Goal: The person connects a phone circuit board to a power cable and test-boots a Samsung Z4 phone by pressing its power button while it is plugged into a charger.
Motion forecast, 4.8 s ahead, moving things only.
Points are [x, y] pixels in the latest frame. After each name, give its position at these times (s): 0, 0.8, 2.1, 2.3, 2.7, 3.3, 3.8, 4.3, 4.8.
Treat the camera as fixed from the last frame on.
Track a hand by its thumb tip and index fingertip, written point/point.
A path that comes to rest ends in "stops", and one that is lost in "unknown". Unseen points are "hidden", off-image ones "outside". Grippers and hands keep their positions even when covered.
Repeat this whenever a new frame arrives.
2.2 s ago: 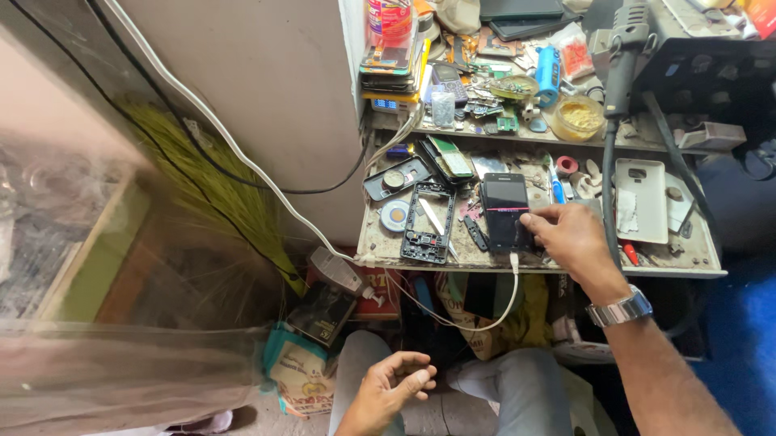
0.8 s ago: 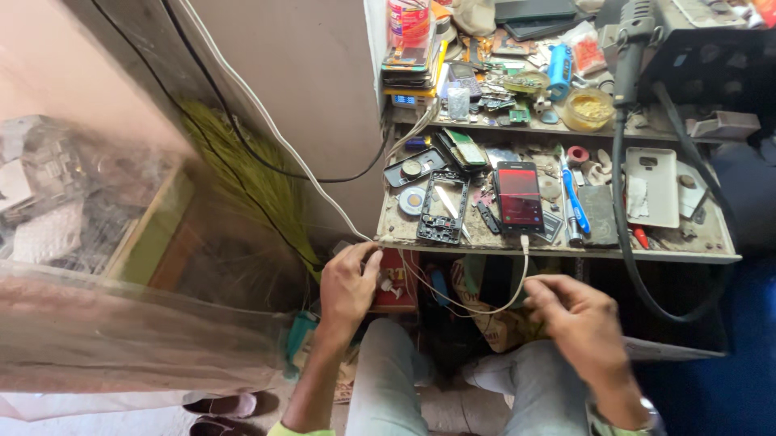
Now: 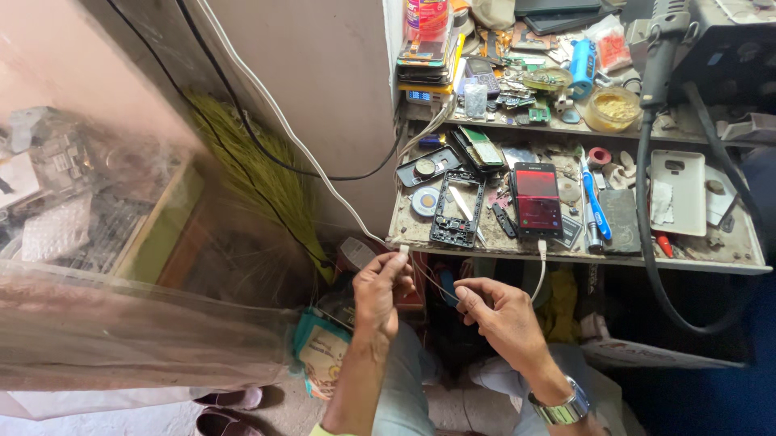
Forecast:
left hand: [403, 257]/[405, 257] [456, 378]/[454, 370] [447, 333]/[444, 326] [397, 252]/[390, 245] [391, 237]/[392, 240] [490, 410]/[485, 406] [483, 414]/[477, 406] [451, 422]/[454, 408] [374, 379]/[384, 365]
right hand: [460, 292]/[453, 286] [467, 377]/[461, 364] [496, 372]/[495, 368] [505, 378]/[499, 361] [543, 401]/[539, 393] [497, 416]/[486, 406] [493, 417]/[490, 410] [469, 425]/[469, 417] [534, 408]/[527, 391]

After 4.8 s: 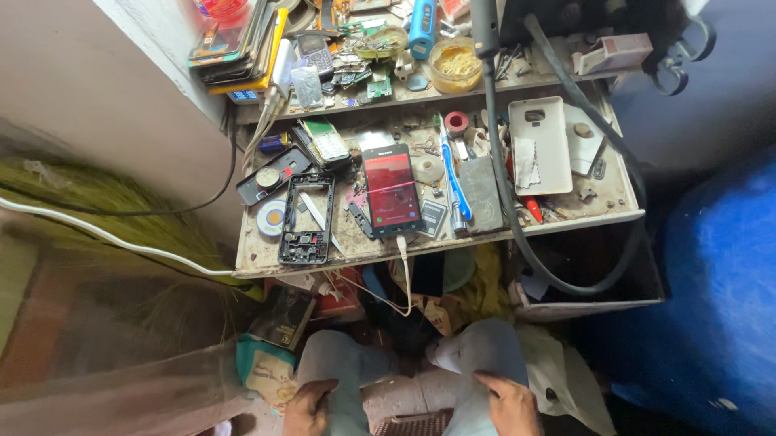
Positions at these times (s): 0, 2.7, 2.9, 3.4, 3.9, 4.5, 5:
small cream tape roll: hidden hidden [506, 275] [481, 332] [475, 335] [474, 372] [450, 388]
left hand: [325, 400]/[333, 383] [327, 415]/[333, 401] [393, 380]/[390, 358] [465, 347]/[465, 326] [458, 357]/[457, 341] [455, 388]/[455, 375] [429, 396]/[424, 381]
right hand: [490, 388]/[481, 373] [533, 93]/[534, 97] [507, 299]/[507, 297] [477, 361]/[466, 341] [467, 363]/[466, 341] [467, 394]/[466, 368] [447, 410]/[444, 388]

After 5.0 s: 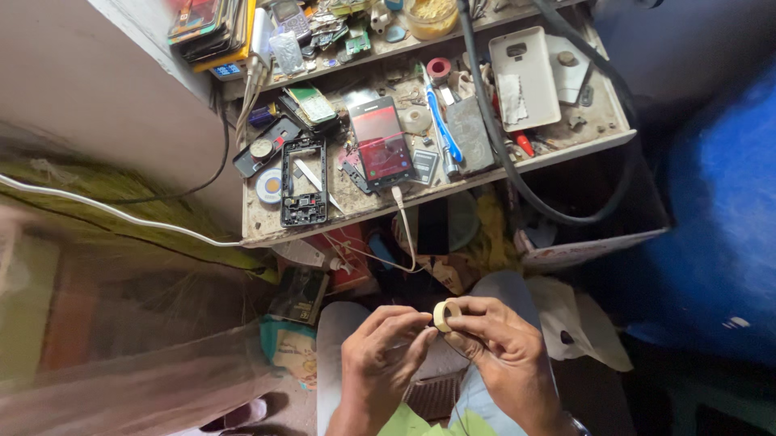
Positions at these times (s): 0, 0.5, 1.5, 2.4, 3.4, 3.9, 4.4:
small cream tape roll: [446, 316] [435, 304] [426, 316] [438, 322] [452, 122] stops
small piece of cream tape: hidden hidden hidden hidden [354, 299] [378, 312] [380, 323]
left hand: [430, 330]/[423, 316] [425, 313]/[416, 307] [412, 315]/[406, 299] [425, 324]/[417, 314] [342, 313]/[357, 299] [371, 326]/[380, 308] [356, 333]/[354, 312]
right hand: [449, 341]/[444, 322] [436, 323]/[437, 303] [429, 332]/[432, 325] [440, 340]/[436, 309] [446, 163]/[448, 144] [392, 312]/[382, 300] [389, 319]/[389, 319]

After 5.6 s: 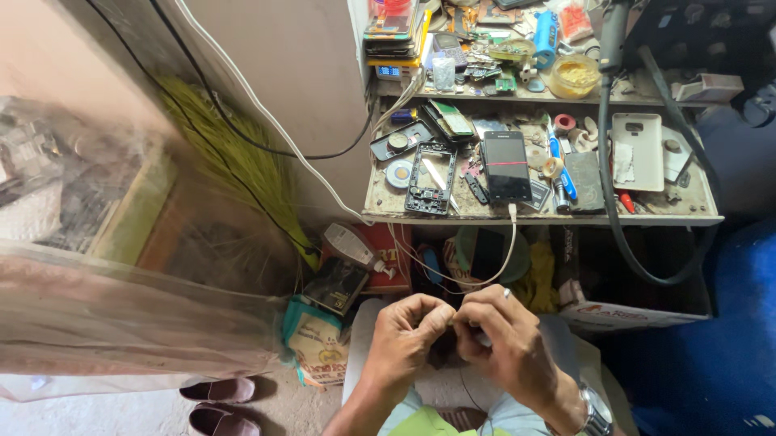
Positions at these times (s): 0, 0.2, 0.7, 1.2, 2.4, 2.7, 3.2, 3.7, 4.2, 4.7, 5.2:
black phone frame with circuit board: [432, 180] [432, 180] [432, 180] [432, 180] [433, 189] [433, 192] [434, 192] [431, 204] [442, 260] [443, 284] [441, 287]
small piece of cream tape: [449, 328] [449, 330] [498, 250] [497, 208] hidden hidden hidden hidden [462, 228] [434, 256] [430, 258]
left hand: [447, 310]/[451, 319] [436, 296]/[442, 304] [400, 216]/[373, 184] [405, 196]/[374, 168] [403, 191]/[378, 157] [409, 191]/[390, 152] [401, 193]/[383, 163] [397, 201]/[378, 171] [421, 249]/[400, 205] [430, 264]/[397, 222] [427, 260]/[396, 224]
right hand: [462, 330]/[463, 314] [455, 342]/[458, 330] [512, 281]/[504, 256] [500, 229]/[499, 211] [457, 173]/[481, 148] [455, 175]/[478, 150] [458, 179]/[481, 157] [476, 173]/[487, 166] [476, 225]/[472, 225] [439, 250]/[434, 254] [435, 254]/[431, 254]

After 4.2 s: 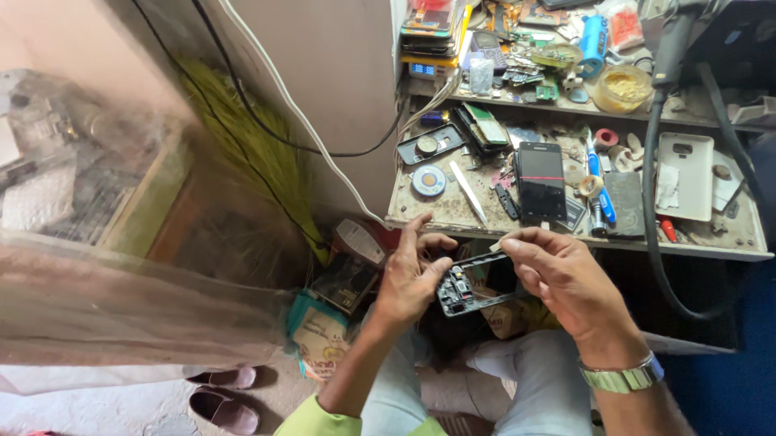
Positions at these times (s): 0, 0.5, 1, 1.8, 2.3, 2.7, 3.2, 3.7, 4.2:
black phone frame with circuit board: [478, 283] [474, 306] [472, 308] [470, 305] [470, 311] stops
small piece of cream tape: [496, 246] [461, 271] [456, 272] [468, 278] [470, 276] hidden hidden hidden hidden
small piece of cream tape: hidden [427, 234] [425, 235] [420, 234] [422, 239] [419, 243] stops
left hand: [447, 262]/[429, 214] [456, 279]/[423, 230] [453, 275]/[421, 233] [447, 279]/[414, 231] [447, 286]/[416, 238] [446, 286]/[415, 240] [446, 285]/[415, 243] stops
right hand: [512, 245]/[506, 244] [467, 265]/[460, 268] [461, 269]/[456, 267] [477, 276]/[477, 276] [482, 278]/[480, 274] [467, 290]/[471, 282] [467, 288]/[471, 280] [465, 288]/[468, 279] [461, 291]/[463, 282]

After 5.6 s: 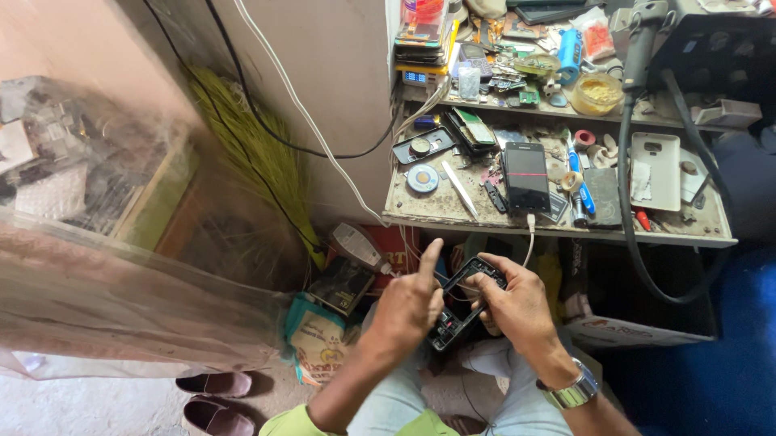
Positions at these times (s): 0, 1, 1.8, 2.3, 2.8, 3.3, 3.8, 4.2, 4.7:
black phone frame with circuit board: [464, 304] [465, 306] [465, 310] [465, 309] [464, 312] [466, 326] [480, 374] [461, 326] [474, 321]
small piece of cream tape: hidden hidden hidden hidden hidden hidden [443, 280] [515, 267] [519, 297]
left hand: [436, 296]/[430, 237] [429, 300]/[421, 237] [427, 300]/[411, 242] [434, 299]/[415, 240] [428, 311]/[420, 243] [434, 317]/[409, 252] [450, 349]/[436, 277] [428, 322]/[399, 261] [452, 320]/[407, 271]
right hand: [475, 275]/[476, 256] [475, 276]/[475, 257] [478, 280]/[479, 260] [479, 278]/[480, 260] [474, 282]/[474, 264] [481, 301]/[479, 283] [459, 281]/[444, 287] [517, 287]/[508, 274] [497, 342]/[516, 298]

